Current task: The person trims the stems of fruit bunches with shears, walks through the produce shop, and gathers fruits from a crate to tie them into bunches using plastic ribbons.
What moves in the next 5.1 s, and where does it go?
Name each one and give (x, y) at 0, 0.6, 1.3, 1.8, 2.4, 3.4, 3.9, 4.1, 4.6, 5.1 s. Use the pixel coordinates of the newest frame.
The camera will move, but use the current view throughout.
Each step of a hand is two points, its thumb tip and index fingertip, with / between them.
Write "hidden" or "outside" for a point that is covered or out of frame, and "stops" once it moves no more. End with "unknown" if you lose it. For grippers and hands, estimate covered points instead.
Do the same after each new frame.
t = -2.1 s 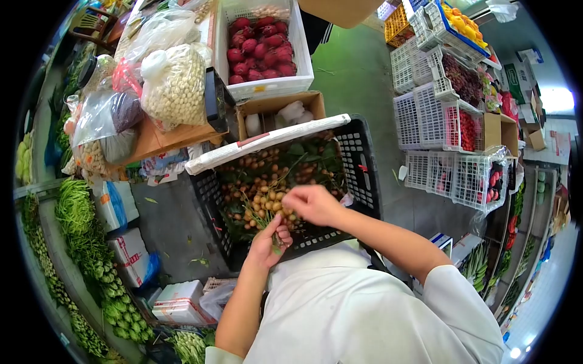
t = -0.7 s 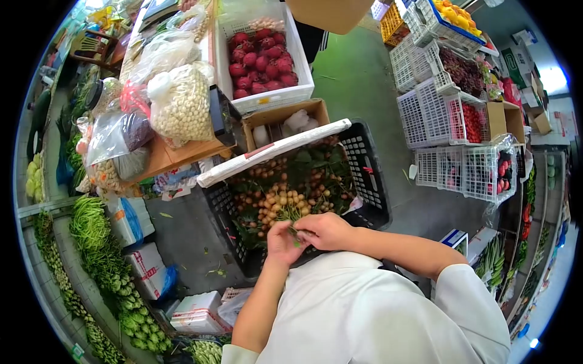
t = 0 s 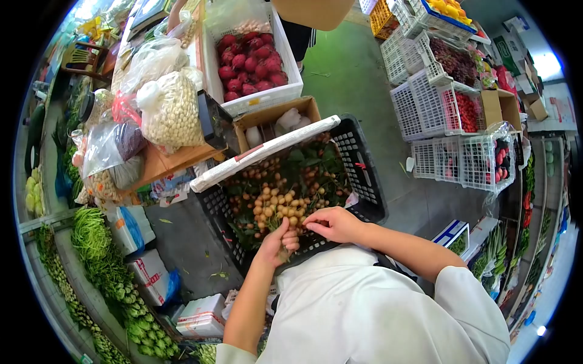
bunch of yellow-brown fruit on stems: (279, 209) (255, 235) (254, 230) (251, 227) (271, 233) (277, 251) (278, 252) (277, 251) (278, 243) (279, 235)
left hand: (286, 219)/(288, 229) (277, 268)/(286, 272) (274, 252)/(283, 252) (265, 251)/(279, 243) (307, 270)/(310, 260) (280, 292)/(288, 293) (280, 292)/(291, 287) (278, 291)/(288, 290) (273, 281)/(283, 287) (280, 260)/(289, 270)
right hand: (311, 228)/(306, 224) (288, 201)/(271, 211) (284, 265)/(273, 254) (294, 282)/(289, 274) (299, 192)/(269, 189) (306, 221)/(302, 212) (317, 238)/(306, 231) (321, 242)/(312, 234) (304, 236)/(304, 227) (302, 221)/(305, 214)

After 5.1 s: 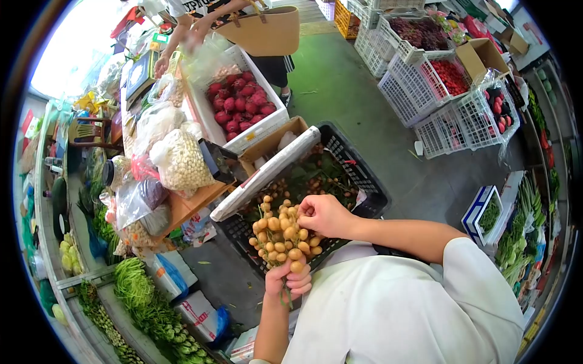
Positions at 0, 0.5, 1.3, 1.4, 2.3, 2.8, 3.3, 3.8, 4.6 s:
bunch of yellow-brown fruit on stems: (283, 237) (287, 235) (289, 239) (288, 239) (285, 241) (282, 239) (270, 233) (266, 236) (258, 242)
left hand: (287, 258)/(297, 265) (288, 254)/(295, 262) (283, 269)/(291, 277) (283, 269)/(291, 276) (291, 260)/(298, 269) (289, 257)/(297, 263) (286, 244)/(300, 244) (289, 251)/(299, 247) (272, 258)/(278, 261)
right hand: (300, 221)/(303, 215) (303, 220)/(306, 215) (308, 227)/(303, 222) (310, 229)/(306, 225) (312, 231)/(313, 228) (321, 183)/(322, 182) (305, 255)/(298, 249) (303, 279)/(286, 274) (286, 318)/(268, 319)

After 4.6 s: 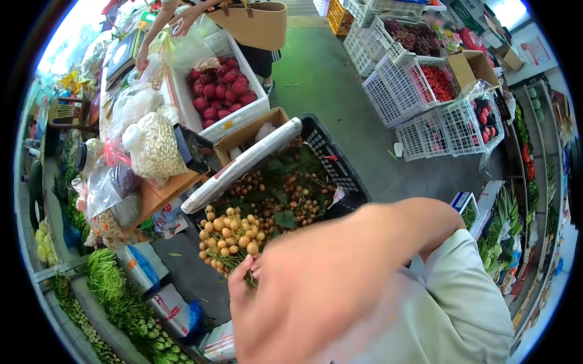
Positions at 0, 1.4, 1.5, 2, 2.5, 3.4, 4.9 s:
bunch of yellow-brown fruit on stems: (230, 238) (238, 240) (239, 242) (230, 248) (237, 251) (253, 260) (257, 266)
left hand: (246, 257)/(252, 260) (257, 253)/(261, 258) (260, 252)/(265, 256) (256, 255)/(262, 249) (262, 263)/(265, 266) (272, 270)/(276, 269) (281, 278)/(287, 279)
right hand: (269, 338)/(248, 337) (282, 222)/(272, 218) (272, 237)/(260, 236) (270, 250)/(255, 249) (245, 237)/(239, 229) (290, 244)/(297, 247) (271, 252)/(278, 247)

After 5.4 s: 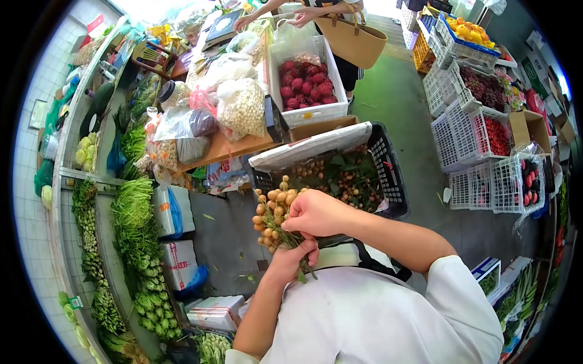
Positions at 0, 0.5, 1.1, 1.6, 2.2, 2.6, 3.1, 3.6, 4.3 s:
bunch of yellow-brown fruit on stems: (278, 217) (280, 221) (308, 203) (301, 196) (301, 199) (304, 201) (286, 192) (206, 215) (148, 215)
left hand: (311, 238)/(310, 244) (309, 244)/(313, 248) (327, 225)/(335, 229) (318, 213)/(323, 211) (314, 218)/(317, 220) (317, 222)/(319, 223) (305, 216)/(301, 225) (204, 235)/(221, 245) (151, 234)/(156, 240)
right hand: (287, 226)/(299, 229) (290, 238)/(298, 233) (319, 227)/(326, 225) (303, 212)/(317, 213) (303, 210)/(311, 213) (305, 216)/(313, 221) (351, 186)/(346, 189) (277, 220)/(276, 220) (202, 194)/(206, 194)

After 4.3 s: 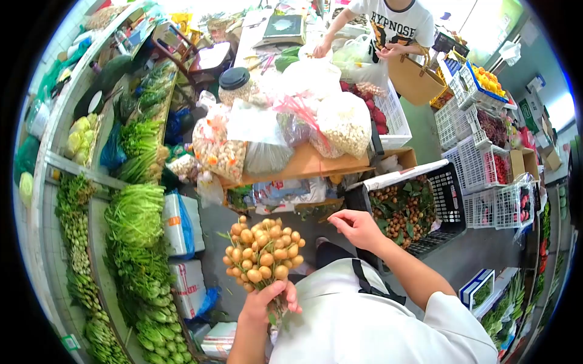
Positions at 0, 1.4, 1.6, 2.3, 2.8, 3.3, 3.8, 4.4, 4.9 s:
bunch of yellow-brown fruit on stems: (262, 253) (220, 164) (267, 169) (403, 234) (445, 228) (432, 224) (419, 221) (445, 219) (462, 213)
red plastic ribbon: hidden (317, 122) (320, 183) (412, 269) (456, 258) (444, 246) (446, 223) (447, 193) (461, 185)
left hand: (279, 282)/(283, 288) (234, 192)/(237, 205) (272, 201)/(276, 211) (396, 268)/(394, 268) (441, 256)/(436, 256) (423, 250)/(417, 249) (418, 250)/(408, 249) (433, 223)/(436, 219) (451, 211)/(454, 211)
right hand: (335, 220)/(332, 220) (346, 136)/(349, 139) (337, 212)/(340, 211) (431, 267)/(432, 263) (474, 270)/(471, 269) (469, 251)/(469, 251) (467, 228)/(465, 226) (466, 190)/(460, 183) (475, 183)/(468, 175)

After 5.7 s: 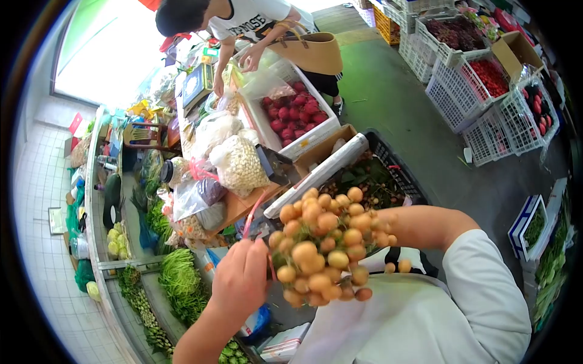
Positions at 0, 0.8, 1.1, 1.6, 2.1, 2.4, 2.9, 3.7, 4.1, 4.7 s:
bunch of yellow-brown fruit on stems: (323, 246) (286, 200) (290, 210) (296, 239) (340, 249) (301, 202) (306, 205) (316, 230) (318, 238) (321, 240)
red plastic ribbon: (260, 232) (267, 234) (269, 245) (259, 229) (256, 217) (264, 236) (294, 244) (311, 251) (313, 262) (320, 271)
left hand: (264, 257)/(263, 252) (244, 210)/(243, 207) (245, 214)/(244, 213) (254, 229)/(250, 235) (285, 249)/(275, 249) (283, 233)/(276, 218) (296, 243)/(291, 236) (317, 254)/(307, 252) (315, 261)/(307, 258) (312, 270)/(304, 262)
right hand: (290, 257)/(290, 268) (274, 249)/(289, 266) (274, 264)/(292, 274) (269, 204)/(270, 205) (282, 239)/(271, 245) (310, 246)/(297, 256) (314, 264)/(316, 258) (323, 245)/(324, 243) (321, 250)/(321, 247) (339, 235)/(331, 231)

